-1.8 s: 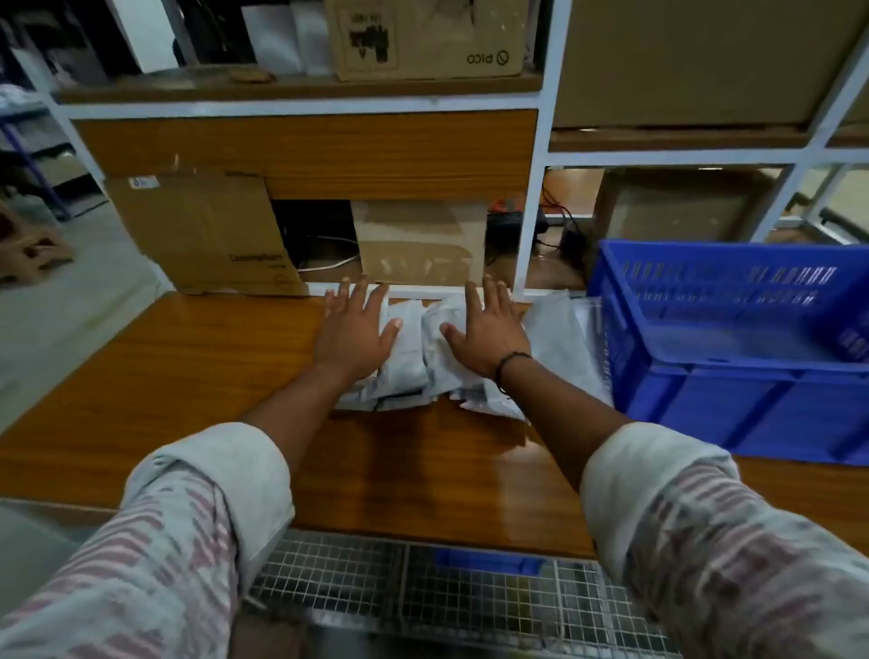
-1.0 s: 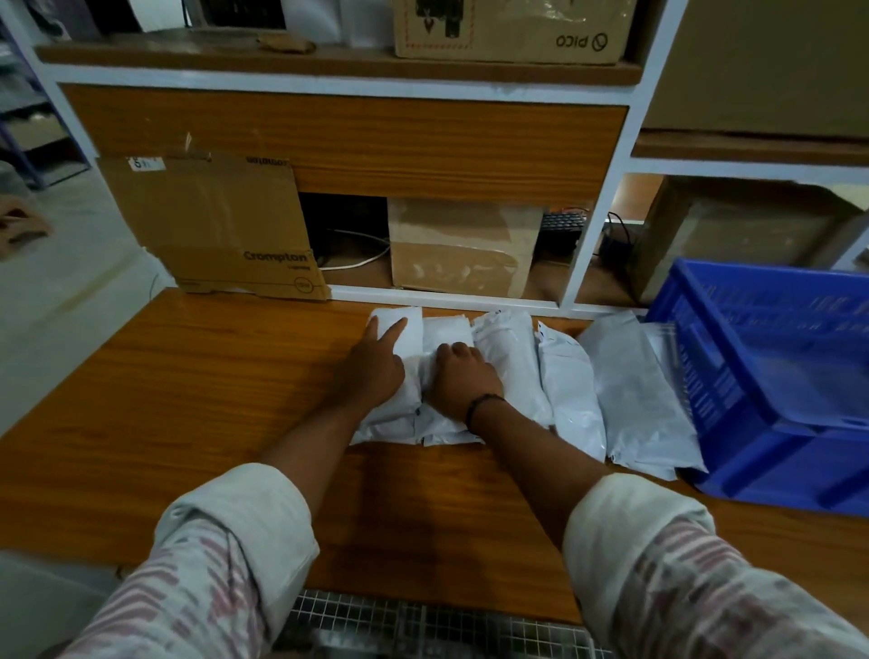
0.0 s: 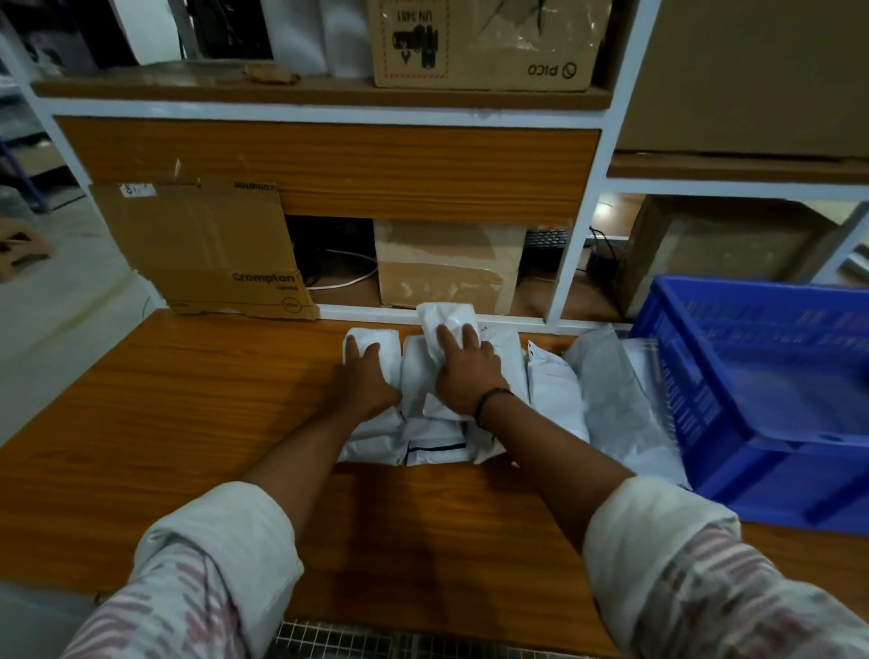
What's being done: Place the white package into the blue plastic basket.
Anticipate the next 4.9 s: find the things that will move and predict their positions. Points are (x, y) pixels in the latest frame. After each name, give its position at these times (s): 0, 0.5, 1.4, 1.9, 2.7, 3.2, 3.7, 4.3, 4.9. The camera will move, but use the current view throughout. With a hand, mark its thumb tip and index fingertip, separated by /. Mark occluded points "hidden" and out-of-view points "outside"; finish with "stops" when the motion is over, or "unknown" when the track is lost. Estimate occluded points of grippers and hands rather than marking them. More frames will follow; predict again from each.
white package: (373, 376) (480, 305) (753, 350) (703, 386) (697, 394) (700, 395) (707, 393) (700, 395) (697, 398)
white package: (449, 356) (597, 282) (851, 337) (779, 383) (785, 394) (772, 402) (755, 402) (749, 403) (742, 399)
left hand: (401, 393)/(373, 343) (504, 313)/(467, 274) (763, 355)/(723, 315) (718, 405)/(687, 363) (706, 407)/(679, 389) (698, 421)/(688, 364) (724, 438)/(697, 361) (734, 441)/(695, 367) (741, 366)/(727, 309)
right hand: (436, 377)/(442, 324) (579, 298)/(583, 251) (827, 348)/(814, 313) (758, 397)/(745, 375) (780, 397)/(763, 365) (792, 442)/(740, 374) (763, 438)/(719, 364) (752, 432)/(714, 366) (793, 373)/(782, 295)

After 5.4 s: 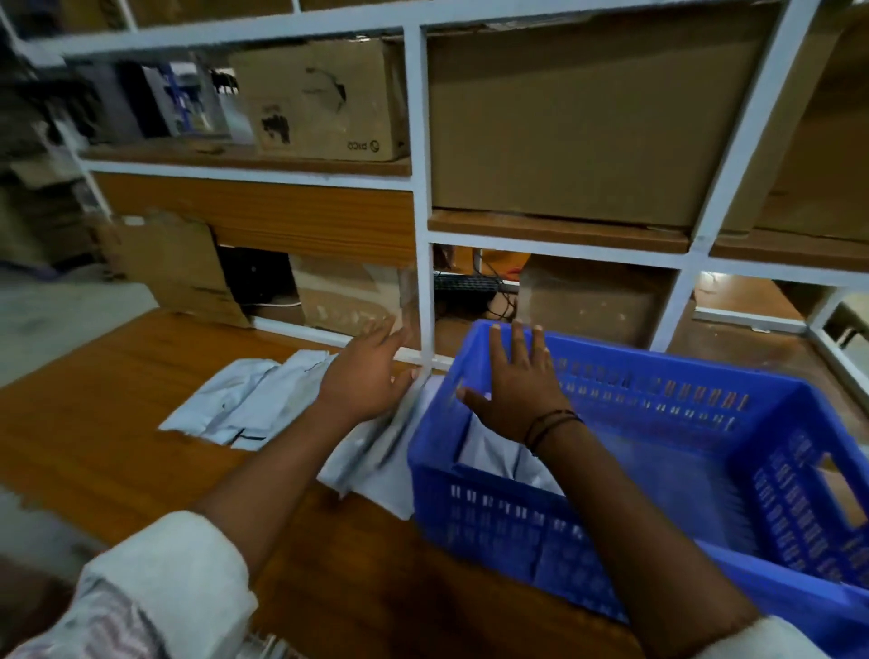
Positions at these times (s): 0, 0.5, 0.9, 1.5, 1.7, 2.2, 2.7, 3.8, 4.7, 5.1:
white package: (217, 394) (217, 394) (247, 400) (247, 387) (244, 365) (311, 326) (438, 328) (586, 447) (584, 468) (595, 478)
white package: (296, 394) (296, 394) (305, 394) (313, 391) (314, 383) (377, 315) (519, 324) (699, 458) (663, 484) (667, 491)
left hand: (413, 370)/(404, 325) (260, 370)/(253, 340) (245, 391)/(233, 359) (235, 373)/(228, 341) (231, 352)/(235, 322) (299, 316)/(305, 285) (437, 317)/(439, 295) (602, 437)/(601, 413) (618, 463)/(594, 419) (612, 492)/(597, 428)
right hand: (460, 384)/(496, 323) (312, 380)/(356, 334) (267, 401)/(295, 364) (279, 419)/(295, 368) (291, 402)/(303, 353) (350, 346)/(371, 295) (505, 349)/(516, 296) (678, 468)/(675, 437) (635, 499)/(643, 461) (645, 512)/(641, 471)

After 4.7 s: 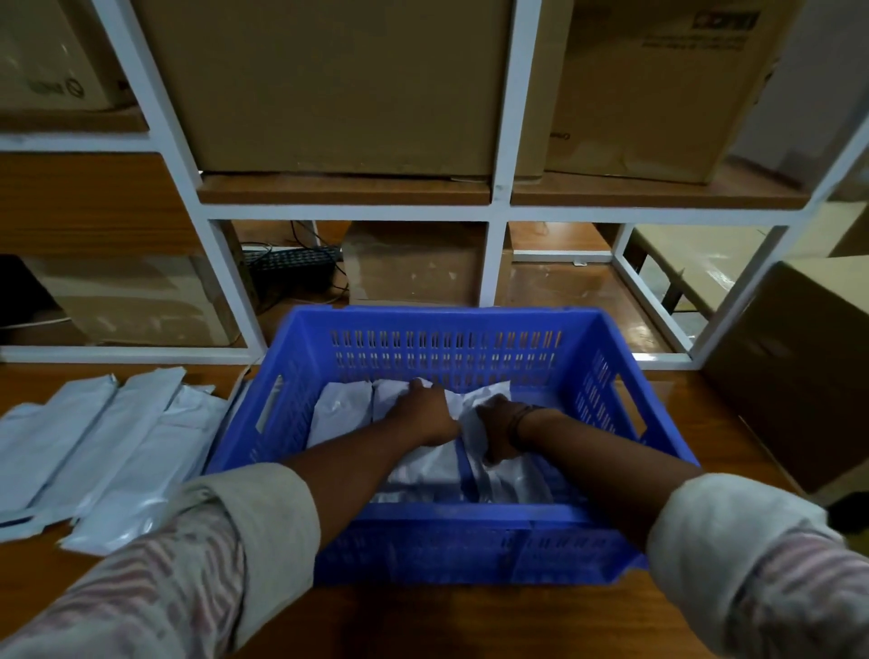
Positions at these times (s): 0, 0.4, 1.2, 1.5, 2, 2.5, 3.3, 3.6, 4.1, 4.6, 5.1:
white package: (434, 438) (444, 445) (455, 443) stops
white package: (500, 438) (504, 443) (516, 446) (513, 446) (512, 445) (514, 446) (514, 449) (508, 440) stops
left hand: (458, 429)/(435, 387) (454, 461)/(439, 396) (392, 475)/(429, 389) (457, 479)/(455, 399) (455, 479)/(451, 406) (462, 475)/(447, 410) (459, 481)/(454, 407) (455, 442)/(447, 379) (342, 369)/(343, 313) (100, 390)/(98, 347) (36, 442)/(28, 411)
right hand: (477, 460)/(484, 418) (487, 469)/(484, 427) (449, 467)/(450, 401) (487, 481)/(479, 412) (499, 458)/(486, 425) (496, 451)/(482, 416) (488, 418)/(481, 398) (480, 402)/(473, 377) (376, 358)/(395, 290) (125, 390)/(170, 330) (58, 449)/(114, 407)

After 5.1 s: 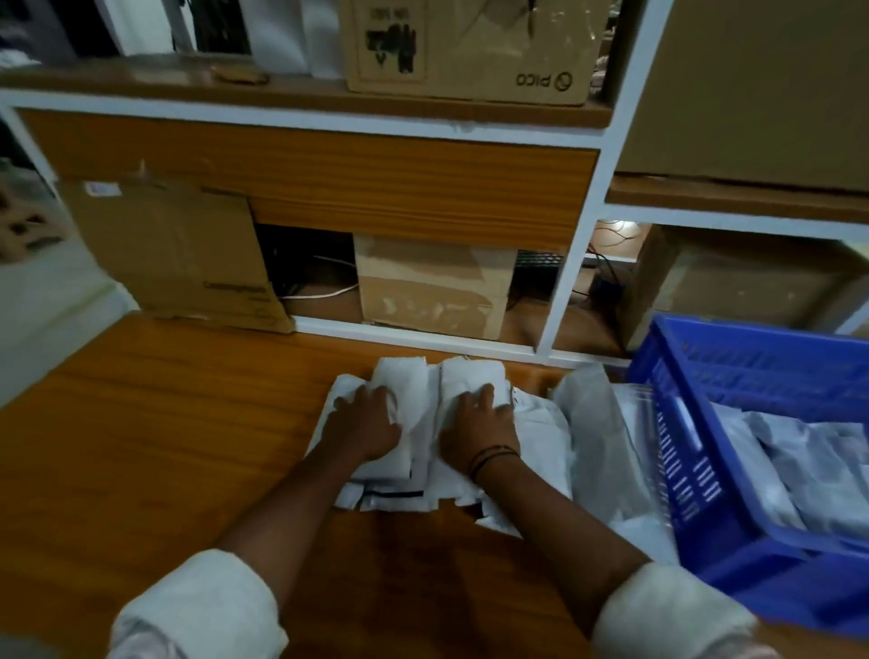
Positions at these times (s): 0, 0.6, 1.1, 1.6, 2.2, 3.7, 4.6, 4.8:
white package: (391, 417) (408, 381) (627, 321) outside outside outside (730, 455) (739, 456)
white package: (470, 414) (486, 393) (720, 336) outside outside outside outside outside
left hand: (406, 418)/(380, 385) (420, 399)/(403, 351) (630, 333)/(613, 280) outside outside/(866, 421) (846, 463)/(831, 415) (716, 499)/(722, 419) (718, 505)/(722, 411)
right hand: (440, 429)/(467, 394) (471, 416)/(481, 353) (702, 355)/(714, 289) outside outside outside (845, 489)/(802, 430) (845, 491)/(798, 432)

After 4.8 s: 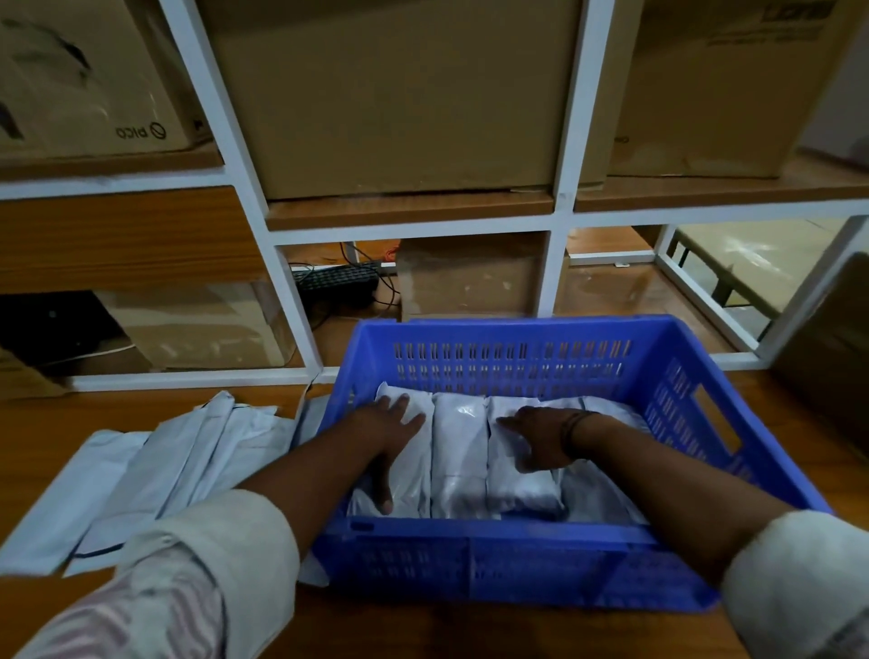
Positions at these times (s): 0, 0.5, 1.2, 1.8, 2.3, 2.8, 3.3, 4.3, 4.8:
white package: (68, 503) (68, 503) (68, 503) (68, 503) (71, 497) (75, 509) (72, 496) (313, 350) (450, 435)
white package with black stripe: (139, 492) (139, 492) (139, 492) (139, 492) (115, 497) (137, 495) (156, 473) (402, 351) (542, 421)
left hand: (385, 502)/(424, 406) (394, 503)/(425, 397) (425, 417)/(412, 344) (164, 450)/(159, 412) (78, 516)/(44, 467) (88, 506)/(39, 481) (87, 497)/(60, 451) (326, 353)/(298, 296) (450, 434)/(433, 380)
right hand: (516, 463)/(500, 412) (518, 465)/(504, 426) (463, 421)/(448, 352) (226, 421)/(238, 371) (108, 500)/(138, 447) (69, 519)/(141, 449) (117, 511)/(134, 444) (376, 361)/(395, 309) (521, 404)/(524, 388)

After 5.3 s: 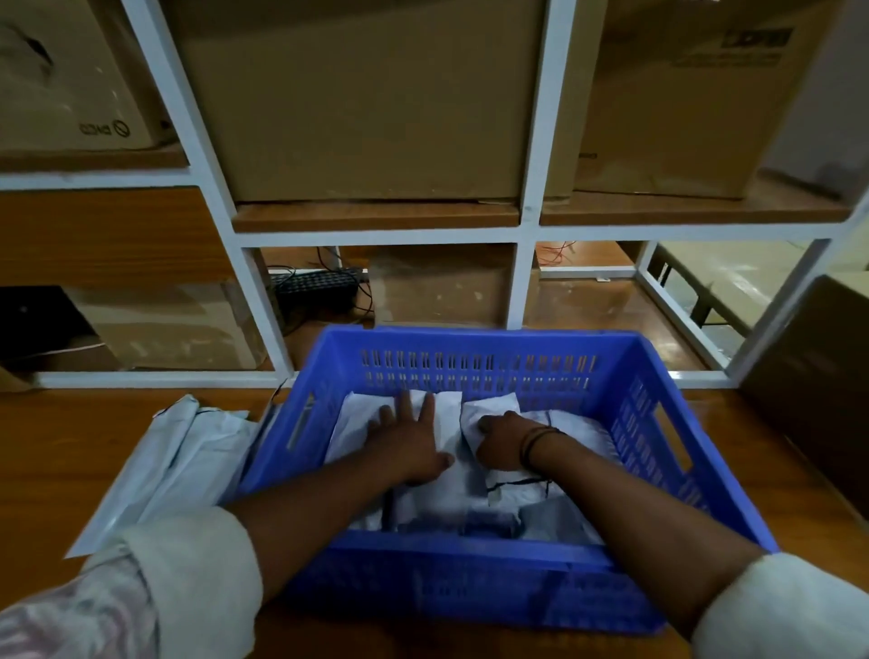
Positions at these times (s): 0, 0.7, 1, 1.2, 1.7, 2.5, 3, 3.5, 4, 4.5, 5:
white package: (429, 455) (419, 461) (416, 464) stops
white package with black stripe: (502, 451) (494, 468) (491, 469) (491, 468) (485, 464) stops
white package: (136, 473) (136, 473) (136, 473) (136, 473) (136, 473) (136, 473) (136, 473) (136, 473) (67, 499) (67, 505) (50, 493)
white package: (197, 473) (197, 473) (197, 473) (197, 473) (197, 473) (197, 473) (197, 473) (197, 473) (173, 494) (183, 494) (171, 493)
left hand: (454, 457)/(430, 390) (419, 503)/(445, 415) (420, 501)/(442, 414) (418, 503)/(441, 414) (419, 503)/(441, 414) (421, 421)/(413, 358) (229, 377)/(223, 345) (167, 466)/(165, 440) (125, 501)/(99, 450) (123, 499)/(98, 458) (97, 491)/(90, 447)
right hand: (484, 434)/(487, 423) (491, 488)/(469, 422) (461, 474)/(462, 414) (460, 476)/(461, 408) (480, 531)/(453, 423) (439, 431)/(452, 358) (285, 386)/(325, 323) (132, 471)/(173, 421) (113, 494)/(179, 441) (133, 496)/(177, 446) (122, 489)/(165, 441)

